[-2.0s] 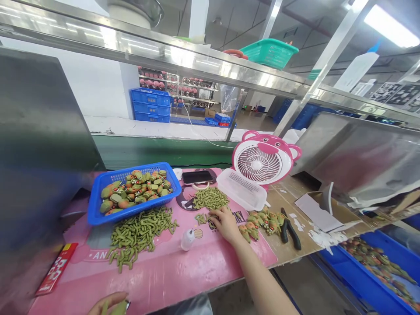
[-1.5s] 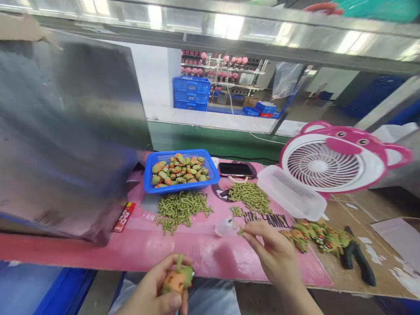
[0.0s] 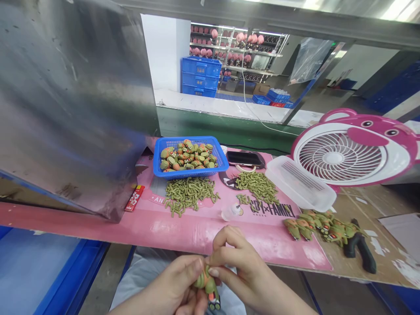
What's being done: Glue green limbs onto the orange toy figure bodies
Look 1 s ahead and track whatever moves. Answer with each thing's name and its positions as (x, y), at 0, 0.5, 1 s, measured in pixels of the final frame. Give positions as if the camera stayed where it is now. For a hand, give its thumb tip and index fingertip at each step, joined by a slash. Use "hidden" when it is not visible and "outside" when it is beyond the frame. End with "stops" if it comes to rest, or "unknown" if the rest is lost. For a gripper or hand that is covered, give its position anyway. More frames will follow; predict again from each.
orange and green toy figure: (207, 283) (196, 276) (257, 245)
left hand: (207, 256)/(213, 287) (183, 288)/(213, 246) (204, 255)/(205, 223)
right hand: (211, 264)/(208, 270) (220, 306)/(216, 266) (261, 260)/(258, 251)

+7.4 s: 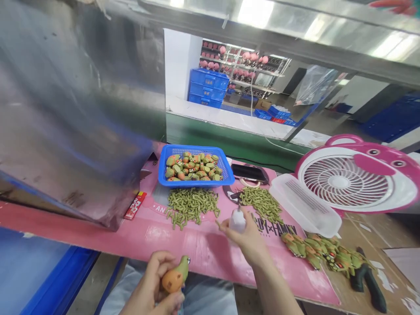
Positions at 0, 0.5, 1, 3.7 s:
clear glue bottle: (237, 225) (225, 301) (220, 304) hidden
orange and green toy figure: (175, 277) (182, 295) (181, 302) (185, 304)
small green limb: (219, 224) (198, 311) outside (194, 285)
left hand: (181, 286)/(175, 266) outside/(193, 294) outside/(194, 305) (182, 307)/(182, 299)
right hand: (220, 226)/(232, 222) outside/(215, 284) outside/(210, 289) unknown

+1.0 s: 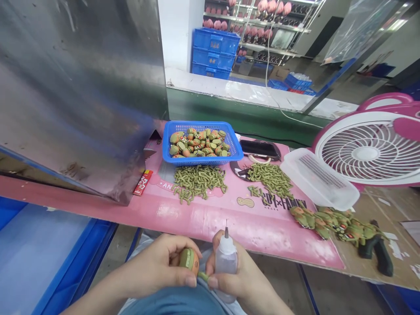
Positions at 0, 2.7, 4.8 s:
small green limb: (203, 277) (201, 250) (200, 247)
left hand: (203, 287)/(201, 265) (189, 267)/(190, 260) (191, 263)/(188, 260)

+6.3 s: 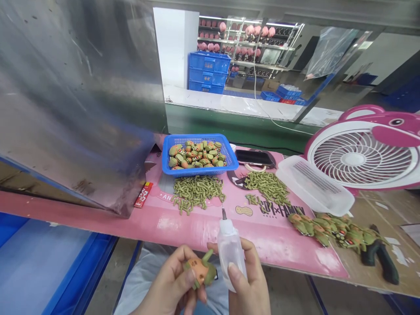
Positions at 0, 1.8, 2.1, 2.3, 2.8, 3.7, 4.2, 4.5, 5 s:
clear glue bottle: (232, 255) (271, 190) (261, 187) (261, 186) (267, 215) (237, 234) (236, 235) stops
orange and green toy figure: (200, 271) hidden hidden hidden (211, 250) (213, 268) (212, 265) (213, 266) (213, 269)
small green limb: (207, 256) hidden hidden hidden (217, 238) hidden hidden hidden hidden
small green limb: hidden hidden hidden hidden (242, 220) (213, 249) (212, 247) (213, 244) (210, 250)
right hand: (230, 262)/(229, 243) (264, 191)/(269, 189) (257, 188)/(261, 184) (257, 187)/(260, 184) (246, 217)/(256, 209) (213, 252)/(225, 230) (212, 255)/(224, 229) (212, 248)/(225, 230) (215, 255)/(223, 238)

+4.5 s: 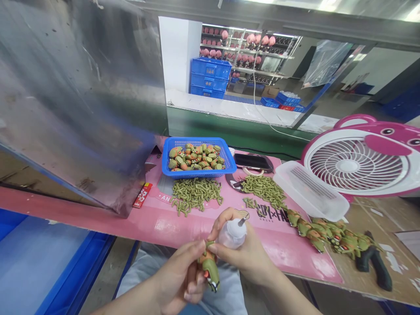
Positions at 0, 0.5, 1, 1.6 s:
clear glue bottle: (231, 235) (230, 237) (256, 231) (243, 246)
orange and green toy figure: (209, 265) (208, 269) (201, 259) (194, 243)
small green limb: (209, 244) (206, 250) (210, 251) (196, 232)
left hand: (209, 240)/(209, 262) (214, 253)/(211, 256) (212, 269)/(207, 257) (200, 240)/(197, 240)
right hand: (208, 248)/(221, 230) (211, 255)/(219, 238) (236, 231)/(244, 221) (225, 248)/(232, 237)

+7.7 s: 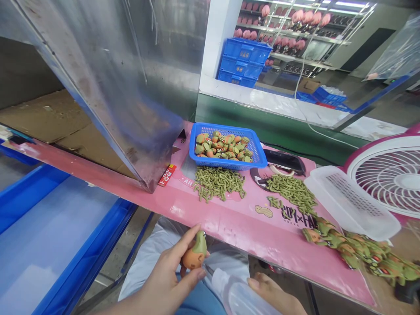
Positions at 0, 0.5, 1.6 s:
left hand: (199, 268)/(197, 228) (199, 267)/(196, 227) (195, 254)/(195, 222)

